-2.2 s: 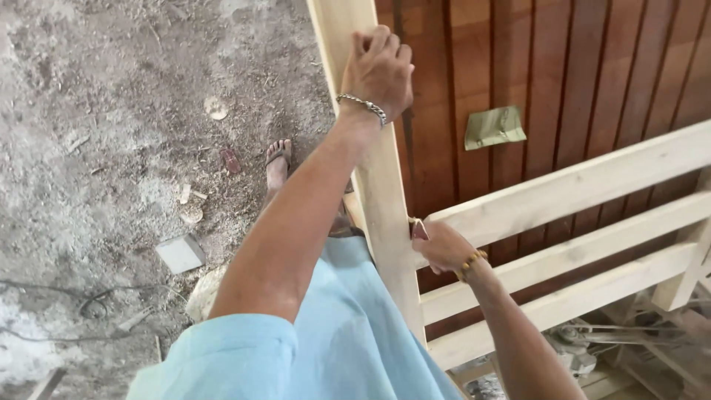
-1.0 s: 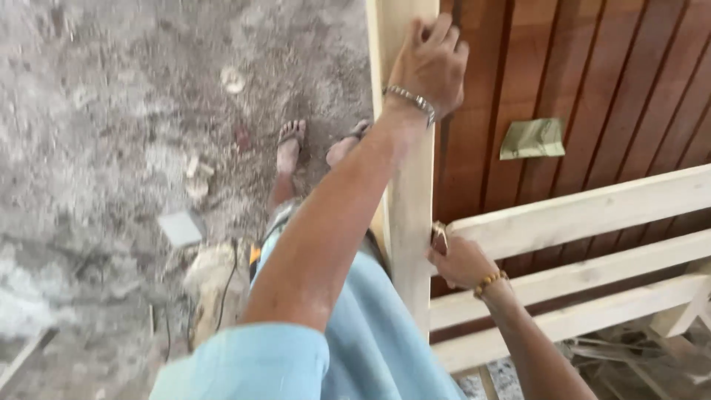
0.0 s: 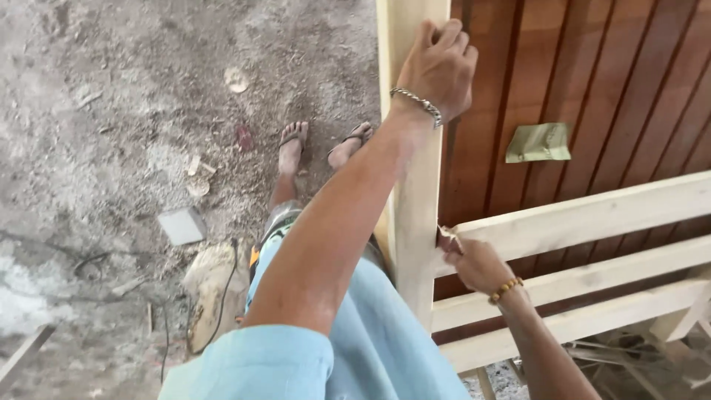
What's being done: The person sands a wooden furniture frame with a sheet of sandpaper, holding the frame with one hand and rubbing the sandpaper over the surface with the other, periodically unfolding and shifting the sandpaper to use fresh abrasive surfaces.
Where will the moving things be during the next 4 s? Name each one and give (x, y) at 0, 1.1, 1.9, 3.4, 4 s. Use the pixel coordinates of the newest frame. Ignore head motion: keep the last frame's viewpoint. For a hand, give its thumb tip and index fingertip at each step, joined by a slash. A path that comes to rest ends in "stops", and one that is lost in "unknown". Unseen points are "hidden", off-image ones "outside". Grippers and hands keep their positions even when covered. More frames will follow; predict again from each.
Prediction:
reddish-brown sandpaper piece with tan backing: (448, 240) (445, 239) (458, 236) (441, 210) (420, 203)
left hand: (456, 73)/(455, 70) (460, 74)/(455, 69) (455, 68)/(451, 63) (432, 246)/(421, 227) (414, 234)/(404, 215)
right hand: (447, 251)/(453, 252) (440, 262)/(442, 264) (447, 258)/(448, 254) (502, 242)/(516, 236) (494, 235)/(511, 231)

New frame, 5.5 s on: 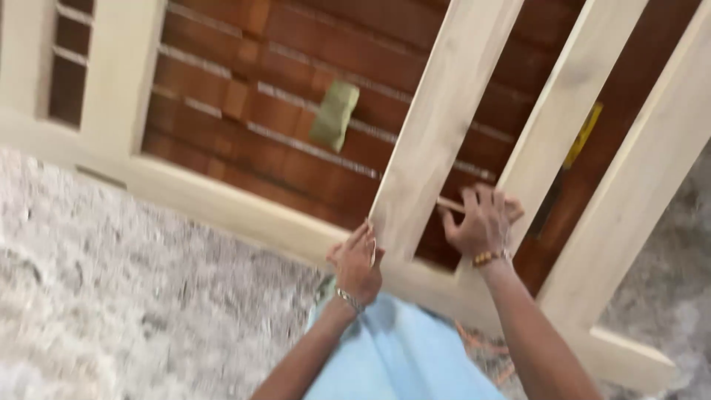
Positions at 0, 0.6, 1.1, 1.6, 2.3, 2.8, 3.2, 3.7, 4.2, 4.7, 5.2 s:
reddish-brown sandpaper piece with tan backing: (372, 242) (369, 242) (363, 248) (369, 244) (252, 168) (245, 198) (304, 199) (294, 236) (320, 225) (306, 237) (335, 238)
left hand: (377, 238)/(372, 227) (368, 244)/(370, 231) (367, 260)/(366, 250) (377, 253)/(374, 249) (259, 175)/(261, 170) (252, 204)/(254, 196) (307, 230)/(309, 210) (296, 219)/(312, 195) (325, 224)/(329, 207) (333, 243)/(351, 244) (324, 230)/(323, 225)
right hand: (445, 210)/(464, 190) (444, 207)/(463, 189) (446, 207)/(467, 188) (444, 209)/(466, 190) (388, 226)/(367, 214) (408, 201)/(407, 205) (328, 231)/(314, 188) (284, 282)/(266, 234) (299, 242)/(304, 220) (294, 237)/(300, 211) (324, 243)/(335, 223)

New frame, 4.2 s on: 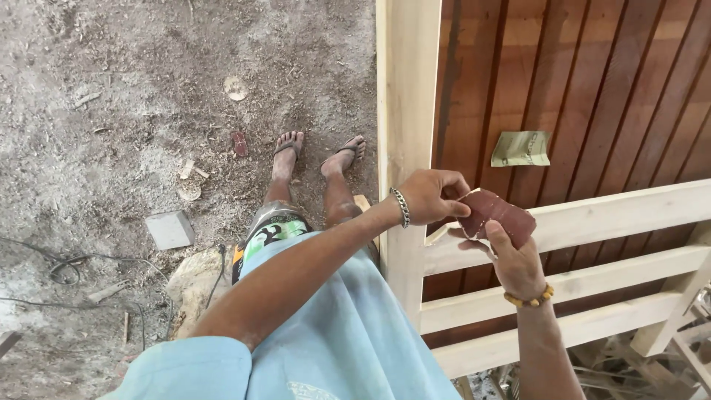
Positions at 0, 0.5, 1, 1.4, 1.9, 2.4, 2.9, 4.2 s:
reddish-brown sandpaper piece with tan backing: (495, 218) (500, 223) (487, 233) (445, 230) (450, 225) (451, 227) (459, 222) (452, 220)
left hand: (465, 210)/(465, 196) (473, 233)/(468, 240) (468, 215)/(459, 207) (454, 140)/(451, 126) (453, 118)/(449, 107) (450, 114)/(443, 107) (451, 118)/(445, 111) (449, 110)/(441, 104)
right hand: (493, 221)/(479, 199) (494, 215)/(492, 193) (481, 231)/(471, 216) (473, 228)/(446, 208) (457, 228)/(438, 221) (454, 220)/(430, 211) (465, 219)/(438, 216) (463, 217)/(440, 211)

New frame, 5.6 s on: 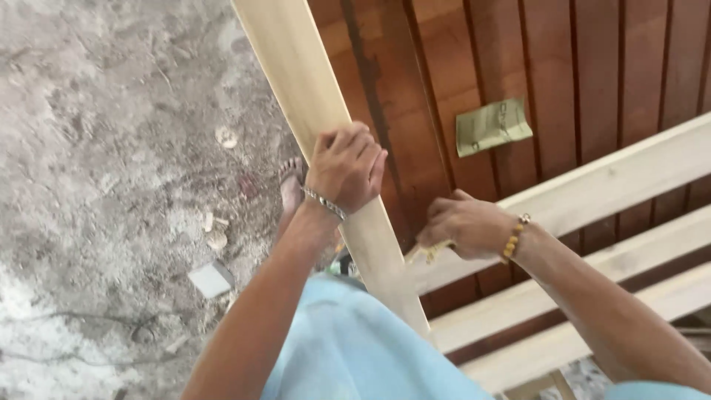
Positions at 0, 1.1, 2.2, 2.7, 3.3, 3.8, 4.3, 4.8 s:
reddish-brown sandpaper piece with tan backing: (428, 252) (419, 262) (414, 256) (411, 262) (403, 259) (409, 265) (419, 261) (402, 259)
left hand: (386, 148)/(378, 141) (387, 142)/(378, 137) (390, 147)/(382, 140) (385, 149)/(377, 143) (378, 152)/(371, 147) stops
right hand: (443, 244)/(416, 248) (439, 252)/(407, 250) (436, 252)/(409, 247) (428, 251)/(398, 254) (421, 251)/(400, 248) (426, 260)/(399, 260) (419, 260)/(401, 256) (419, 255)/(395, 259)

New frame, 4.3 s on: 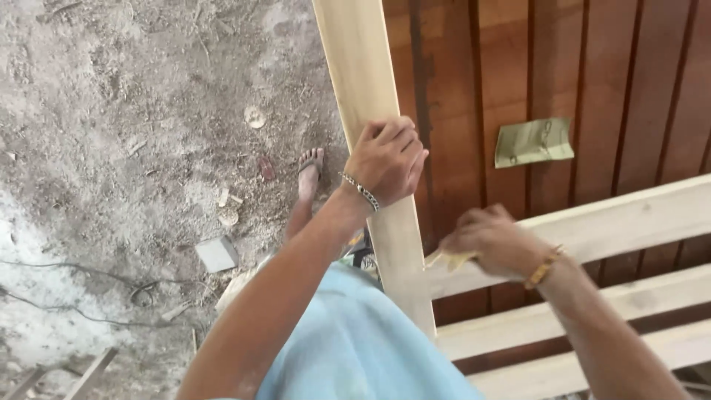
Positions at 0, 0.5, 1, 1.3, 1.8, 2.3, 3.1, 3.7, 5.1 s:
reddish-brown sandpaper piece with tan backing: (457, 259) (440, 257) (437, 273) (586, 185) (498, 232) (493, 210) (491, 197) (453, 216) (459, 173)
left hand: (425, 148)/(418, 141) (422, 148)/(414, 143) (421, 149)/(414, 143) (430, 194)/(420, 186) (456, 246)/(457, 225) (473, 205)/(470, 201) (460, 193)/(458, 186) (439, 139)/(426, 136) (457, 202)/(442, 196)
right hand: (457, 258)/(438, 254) (458, 253)/(433, 256) (462, 262)/(435, 255) (572, 206)/(557, 184) (501, 246)/(510, 204) (493, 227)/(499, 217) (474, 205)/(473, 194) (440, 215)/(456, 213) (551, 255)/(562, 258)

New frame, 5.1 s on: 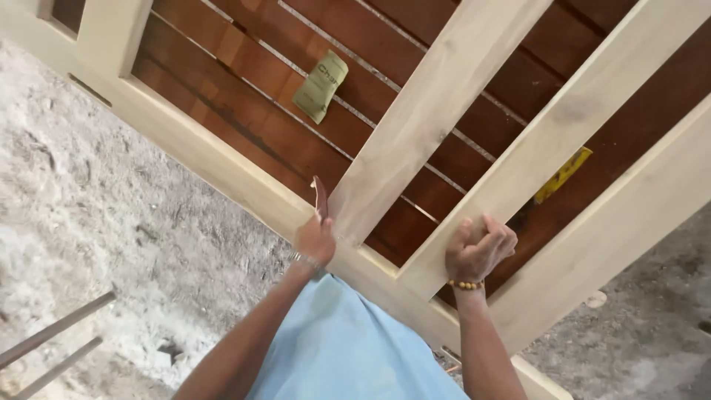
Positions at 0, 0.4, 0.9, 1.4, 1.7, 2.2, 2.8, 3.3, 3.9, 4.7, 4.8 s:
reddish-brown sandpaper piece with tan backing: (320, 200) (315, 200) (316, 208) (321, 219) (319, 211) (320, 218) (320, 214) (325, 204) (325, 218) (323, 215) (321, 192)
left hand: (331, 224)/(326, 225) (326, 225)/(321, 206) (326, 216)/(322, 219) (326, 225)/(314, 198) (326, 223)/(315, 194) (326, 220)/(326, 212) (329, 225)/(322, 199) (328, 218)/(322, 226) (334, 229)/(331, 224) (332, 224)/(330, 216) (330, 227)/(327, 208)

